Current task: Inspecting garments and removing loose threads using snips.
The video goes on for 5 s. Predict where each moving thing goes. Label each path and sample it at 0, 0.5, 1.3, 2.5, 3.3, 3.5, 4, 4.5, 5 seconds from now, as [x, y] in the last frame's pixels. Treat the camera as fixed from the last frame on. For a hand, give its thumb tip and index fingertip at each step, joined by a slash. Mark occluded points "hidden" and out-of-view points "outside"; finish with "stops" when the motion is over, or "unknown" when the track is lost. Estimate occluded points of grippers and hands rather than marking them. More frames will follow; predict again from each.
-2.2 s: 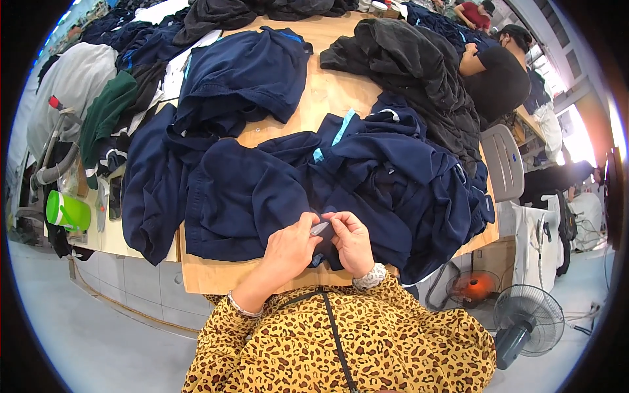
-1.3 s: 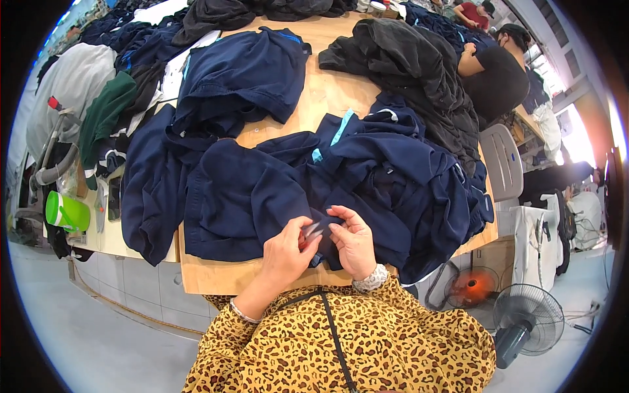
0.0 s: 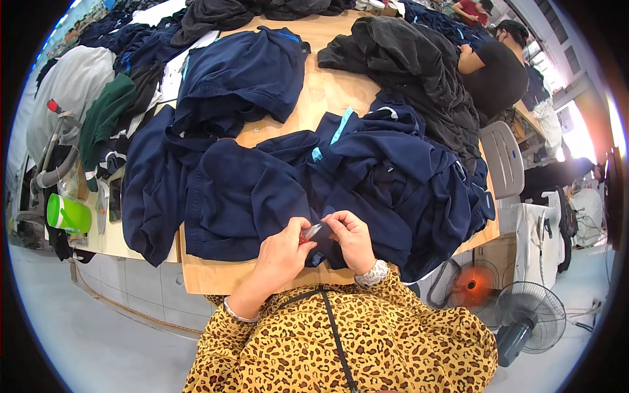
small metal thread snips: [312, 232] [313, 232] [294, 223] [305, 222] [294, 220] [309, 227] [316, 227] [293, 228] [312, 227]
left hand: [313, 243]/[304, 225] [314, 242]/[307, 226] [310, 230]/[297, 207] [316, 226]/[312, 221] [307, 223]/[308, 220] [317, 226]/[316, 222] [315, 230]/[311, 225] stops
right hand: [332, 218]/[326, 221] [330, 220]/[325, 223] [333, 221]/[337, 204] [324, 230]/[334, 205] [332, 224]/[340, 202] [331, 224]/[340, 202] [324, 231]/[334, 206] [328, 226]/[335, 204] [323, 230]/[332, 208]

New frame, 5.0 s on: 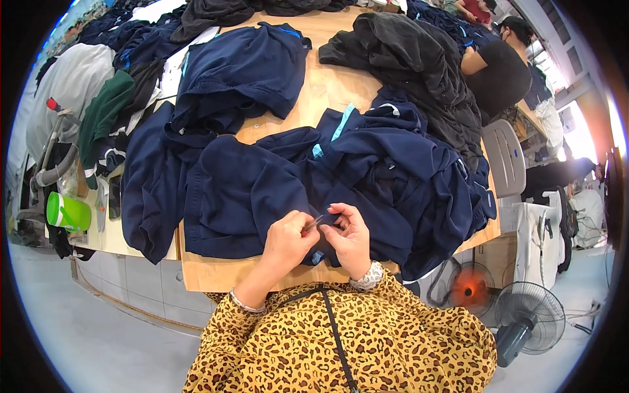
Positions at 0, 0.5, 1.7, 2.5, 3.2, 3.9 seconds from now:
small metal thread snips: [313, 224] [295, 220] [309, 227] [318, 227] [290, 216] [298, 228]
left hand: [313, 227]/[310, 223] [311, 226]/[311, 227] [312, 235]/[302, 219] [318, 233]/[312, 216] [312, 226]/[297, 204] [318, 247]/[315, 213]
right hand: [323, 228]/[333, 205] [323, 227]/[322, 214] [330, 218]/[325, 220] [330, 218]/[330, 219] [341, 212]/[338, 213] [336, 210]/[320, 220]

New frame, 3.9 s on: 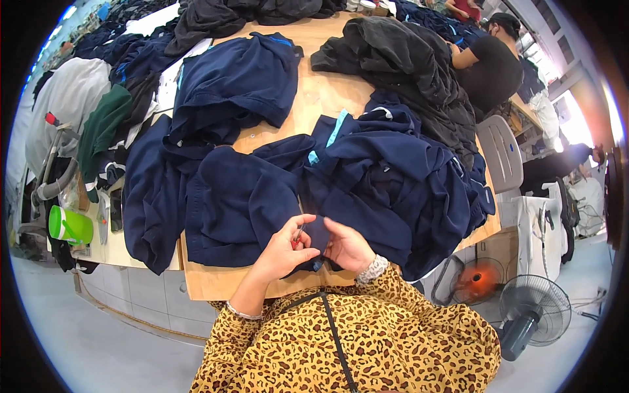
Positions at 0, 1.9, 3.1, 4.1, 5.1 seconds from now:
small metal thread snips: [297, 234] [286, 226] [262, 224] [261, 210] [294, 228]
left hand: [317, 252]/[312, 219] [305, 230]/[305, 224] [280, 221]/[284, 225] [287, 206]/[283, 206] [311, 225]/[308, 220]
right hand: [333, 215]/[318, 226] [347, 216]/[336, 216] [330, 216]/[323, 222] [326, 218]/[317, 206] [330, 219]/[325, 205]

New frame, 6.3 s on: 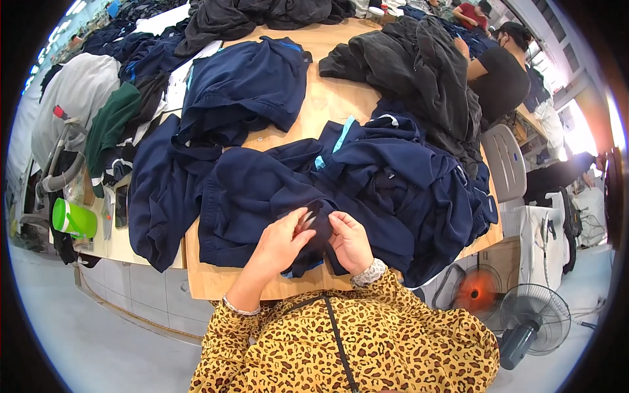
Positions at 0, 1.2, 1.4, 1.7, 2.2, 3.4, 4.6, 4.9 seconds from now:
small metal thread snips: [306, 222] [317, 226] [308, 225] [312, 229] [313, 229] [308, 233] [297, 231] [289, 226]
left hand: [312, 229]/[303, 210] [317, 235]/[310, 217] [313, 235]/[303, 216] [316, 238]/[307, 218] [316, 237]/[308, 219] [316, 243]/[305, 220] [316, 231]/[311, 226] [306, 226]/[307, 229]
right hand: [334, 216]/[331, 214] [334, 218]/[331, 215] [335, 219]/[328, 209] [332, 223]/[327, 208] [331, 225]/[326, 210] [334, 222]/[339, 203] [329, 229]/[332, 209] [332, 226]/[335, 205]

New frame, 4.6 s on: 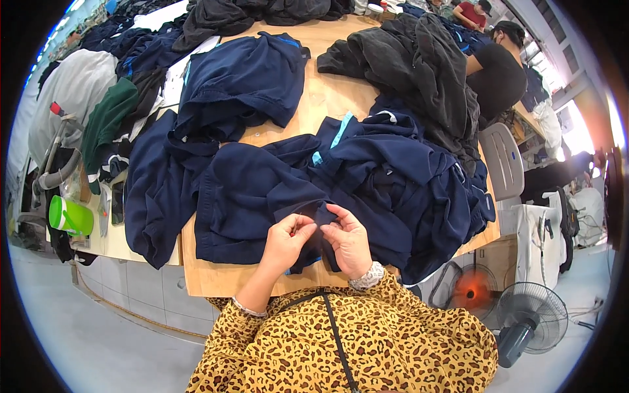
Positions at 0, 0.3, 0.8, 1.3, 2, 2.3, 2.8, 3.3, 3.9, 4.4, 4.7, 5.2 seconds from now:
small metal thread snips: [294, 227] [286, 222] [304, 229] [310, 228] [303, 222] [291, 218] [298, 225] [294, 226] [281, 220] [299, 221] [299, 229] [292, 230]
left hand: [313, 227]/[309, 222] [304, 222]/[304, 225] [314, 236]/[306, 218] [318, 236]/[307, 222] [318, 224]/[314, 219] [312, 219]/[310, 219] [318, 234]/[315, 224] [315, 234]/[312, 225] [299, 213]/[298, 218] [310, 227]/[303, 210] [316, 227]/[313, 222] [309, 229]/[306, 222]
right hand: [326, 226]/[329, 205] [330, 222]/[333, 201] [330, 222]/[336, 200] [329, 223]/[334, 201] [325, 227]/[329, 205] [325, 227]/[328, 206] [329, 222]/[329, 205] [330, 223]/[330, 206] [328, 225]/[328, 207] [332, 222]/[331, 205] [335, 221]/[332, 204] [342, 218]/[345, 197]

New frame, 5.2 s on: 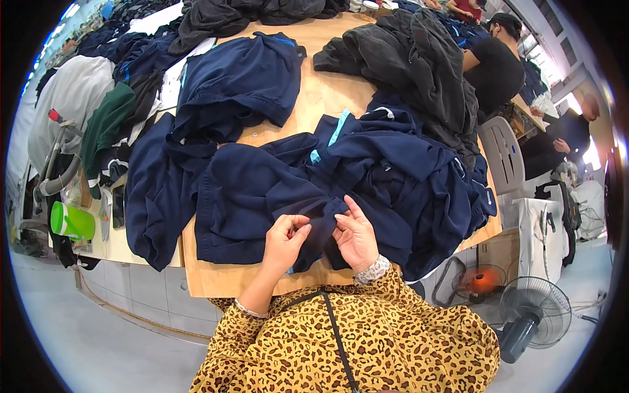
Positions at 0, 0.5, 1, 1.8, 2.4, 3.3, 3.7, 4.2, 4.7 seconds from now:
small metal thread snips: [291, 229] [284, 225] [270, 221] [131, 274] [143, 271] [299, 248] [305, 269] [284, 249] [280, 229]
navy shorts with blue trim: [259, 205] [260, 205] [256, 204] [215, 221] [210, 219] [267, 227] [262, 227] [260, 222] [257, 223]
left hand: [308, 228]/[305, 220] [303, 227]/[299, 204] [290, 231]/[284, 227] [141, 259]/[142, 264] [157, 261]/[150, 256] [305, 250]/[294, 248] [302, 264]/[304, 258] [300, 240]/[299, 235] [299, 225]/[299, 225]
right hand: [341, 215]/[344, 195] [331, 224]/[339, 195] [330, 227]/[337, 204] [306, 267]/[300, 262] [292, 175]/[289, 165] [352, 212]/[356, 202] [307, 235]/[302, 237] [328, 216]/[320, 211] [324, 225]/[333, 202]

